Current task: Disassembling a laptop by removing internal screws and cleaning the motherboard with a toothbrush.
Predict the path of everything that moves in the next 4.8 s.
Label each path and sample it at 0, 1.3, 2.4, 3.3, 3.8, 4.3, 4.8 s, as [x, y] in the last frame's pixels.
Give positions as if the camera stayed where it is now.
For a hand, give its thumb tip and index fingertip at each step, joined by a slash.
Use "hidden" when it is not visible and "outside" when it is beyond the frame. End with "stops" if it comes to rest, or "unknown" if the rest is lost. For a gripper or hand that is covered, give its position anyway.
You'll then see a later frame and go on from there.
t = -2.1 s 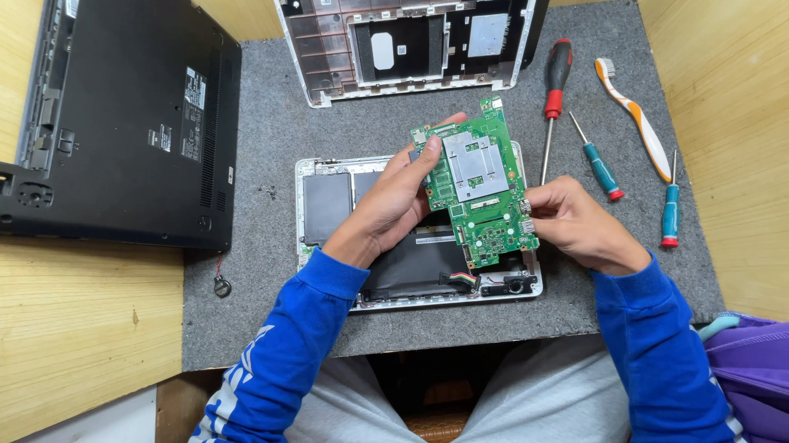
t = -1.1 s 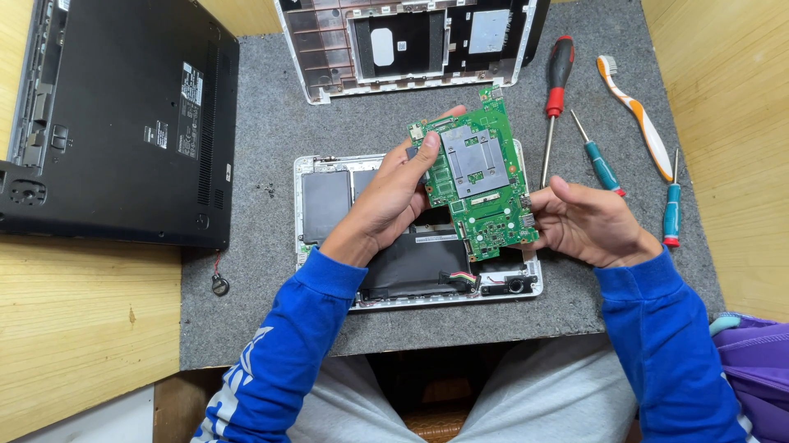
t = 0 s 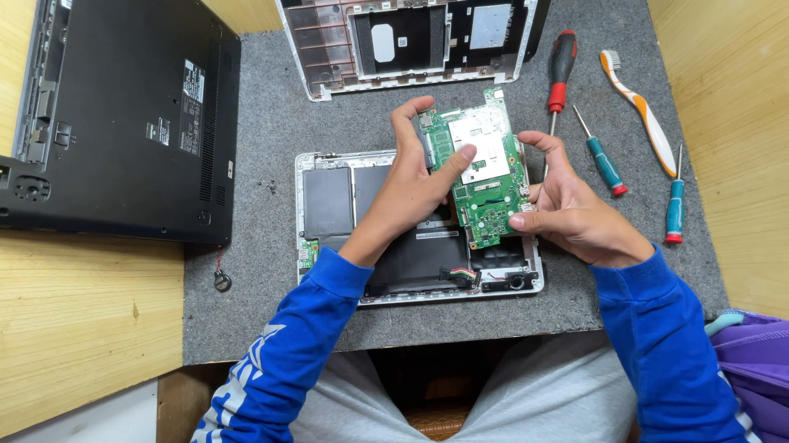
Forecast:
green motherboard: [480, 166] [621, 73] [469, 36] stops
open white laptop chassis with battery: [417, 226] [417, 226] [422, 218] [431, 179] [424, 184] [433, 183] [433, 183]
small teal screwdriver with red cap: [600, 154] [600, 154] [600, 154] [583, 170] [577, 88] [390, 144] [370, 195]
left hand: [468, 148]/[434, 106] [455, 136]/[433, 99] [458, 203]/[455, 144] [474, 151]/[472, 105] [300, 122]/[311, 122] [327, 138]/[326, 116] [351, 153]/[374, 136]
right hand: [512, 222]/[516, 139] [604, 133]/[682, 57] [607, 81]/[640, 72] [576, 178]/[581, 167] [566, 99]/[571, 68] [392, 161]/[398, 156] [369, 216]/[367, 192]

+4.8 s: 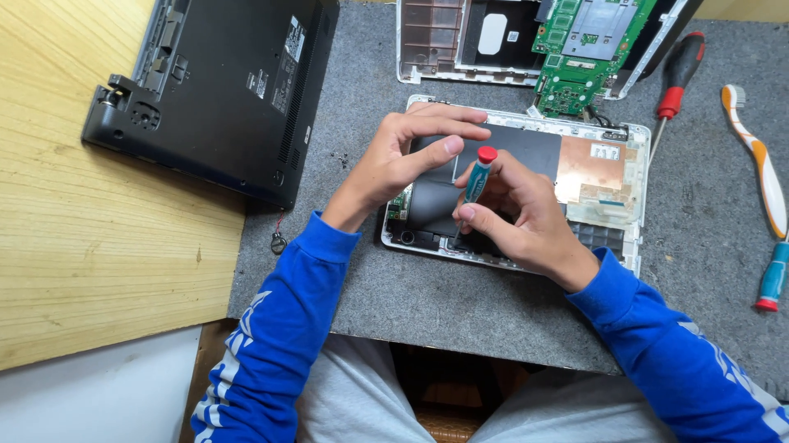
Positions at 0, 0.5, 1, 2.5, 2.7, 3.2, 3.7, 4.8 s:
small teal screwdriver with red cap: [473, 191] [464, 208] [459, 222] [472, 214] [665, 84] [750, 164] stops
large red and black screwdriver: [669, 103] [669, 103] [669, 103] [669, 103] [669, 103] [675, 104] [657, 95] [500, 185]
left hand: [463, 143]/[487, 130] [464, 198]/[494, 172] [458, 221]/[481, 201] [495, 247]/[470, 200] [489, 271]/[488, 215] [471, 276]/[423, 215] [467, 257]/[423, 188] [502, 188]/[535, 164]
right hand: [457, 212]/[458, 187] [457, 222]/[458, 202] [452, 235]/[463, 212] [462, 222]/[454, 221] [618, 109]/[649, 64] [648, 105]/[682, 114] [634, 94]/[655, 66] [477, 203]/[501, 162]

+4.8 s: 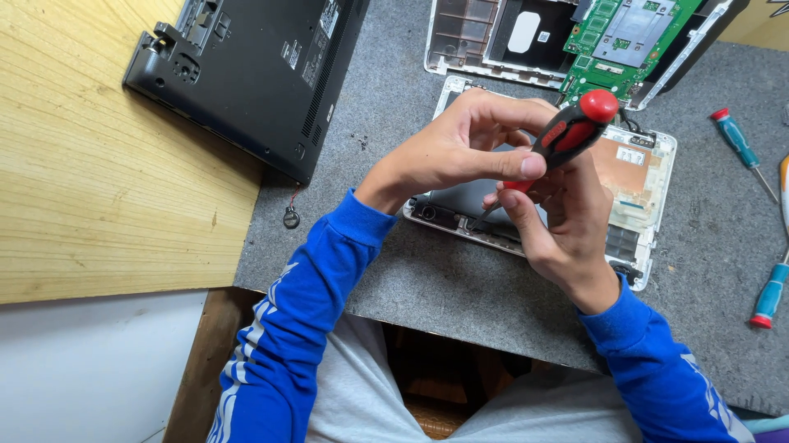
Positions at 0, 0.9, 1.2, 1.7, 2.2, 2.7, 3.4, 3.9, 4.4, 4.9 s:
large red and black screwdriver: [533, 170] [556, 180] [570, 183] hidden [561, 180] [550, 180] [554, 183] [594, 171] [597, 165] [616, 170]
left hand: [541, 168]/[572, 150] [536, 177]/[568, 161] [539, 172]/[581, 127] [571, 175]/[640, 108] [588, 160]/[502, 123] [571, 195]/[554, 87] [486, 147]/[502, 82] [447, 229]/[461, 206] [458, 231]/[457, 231] [374, 202]/[374, 188]
right hand: [503, 189]/[532, 150] [501, 193]/[529, 149] [503, 198]/[495, 185] [508, 198]/[499, 196] [478, 212]/[482, 174] [484, 200]/[503, 213] [488, 208]/[491, 154] [514, 187]/[527, 143] [517, 182]/[541, 137] [530, 173]/[571, 140]

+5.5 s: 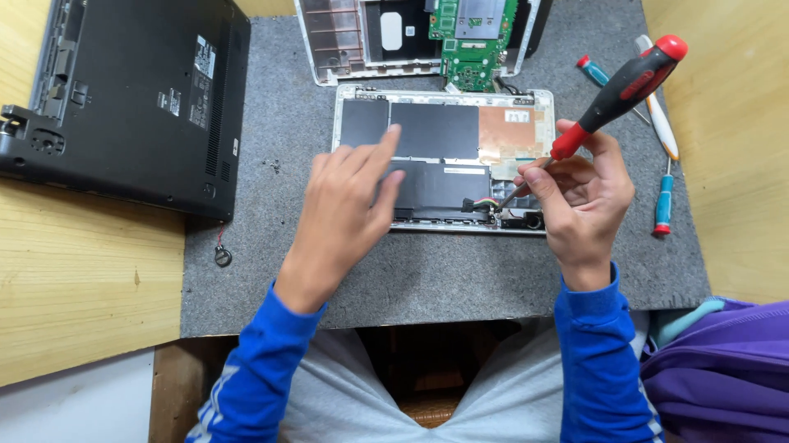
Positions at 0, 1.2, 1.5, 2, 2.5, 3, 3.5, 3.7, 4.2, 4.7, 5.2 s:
large red and black screwdriver: [572, 139] [558, 181] [561, 178] [548, 166] [543, 182] [547, 191] [539, 174] [558, 183] [569, 176] [606, 141] [464, 85]
left hand: [399, 176]/[396, 129] [507, 216]/[535, 160] [508, 215]/[536, 182] [504, 214]/[507, 214] [507, 219]/[519, 207] [506, 212]/[512, 219] [531, 215]/[508, 205] [536, 212]/[499, 209] [540, 207]/[524, 191] [466, 186]/[479, 173] [290, 209]/[293, 192]
right hand: [523, 165]/[560, 127] [513, 202]/[545, 175] [516, 199]/[547, 173] [542, 165]/[616, 121] [515, 190]/[534, 168] [516, 200]/[545, 195] [536, 186]/[541, 154] [549, 204]/[560, 151] [538, 184]/[574, 124] [593, 127]/[643, 82] [440, 76]/[463, 42]

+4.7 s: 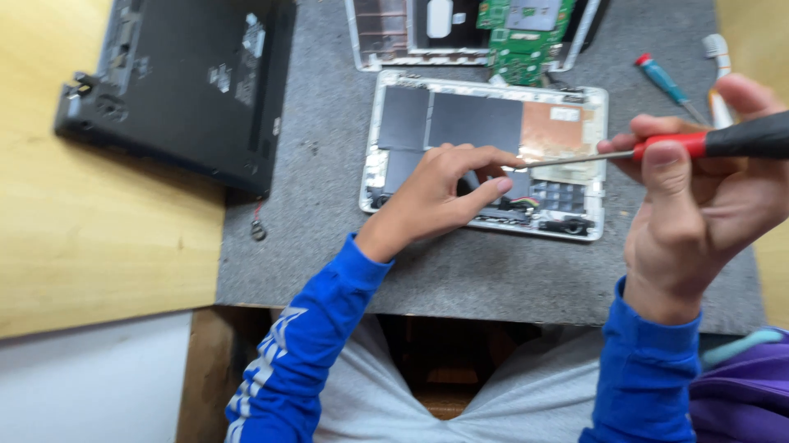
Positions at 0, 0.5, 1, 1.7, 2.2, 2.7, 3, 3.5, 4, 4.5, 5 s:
open white laptop chassis with battery: [485, 155] [485, 155] [485, 155] [488, 156] [500, 185] stops
large red and black screwdriver: [672, 148] [521, 78] [513, 75] [521, 96] [526, 58] [446, 42] [447, 42] [451, 43] [452, 44] [449, 47] [445, 54]
left hand: [509, 183]/[524, 171] [328, 190]/[332, 174] [295, 201]/[299, 188] [410, 93]/[408, 68] [397, 94]/[415, 95] [422, 110]/[436, 108] [424, 110]/[436, 109] [426, 109]/[439, 108] [427, 109]/[439, 108] [427, 112]/[437, 110] [426, 111]/[440, 103]
right hand: [660, 131]/[724, 86] [497, 67]/[526, 32] [500, 62]/[518, 44] [504, 93]/[523, 87] [501, 59]/[525, 41] [422, 38]/[440, 15] [424, 41]/[442, 16] [427, 43]/[449, 12] [427, 42]/[449, 11] [434, 57]/[435, 37] [431, 68]/[429, 58]

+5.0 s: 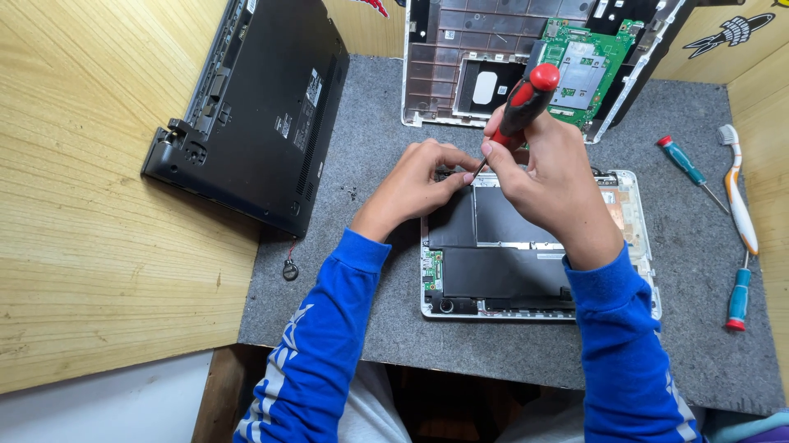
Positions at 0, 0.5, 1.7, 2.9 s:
large red and black screwdriver: [505, 135] [512, 133] [500, 127] [528, 123]
left hand: [473, 177]/[485, 170] [479, 170]/[497, 163] [494, 176]/[483, 162] [479, 157]/[490, 150]
right hand: [490, 146]/[490, 137] [493, 138]/[494, 125] [494, 137]/[492, 118] [508, 132]/[517, 105]

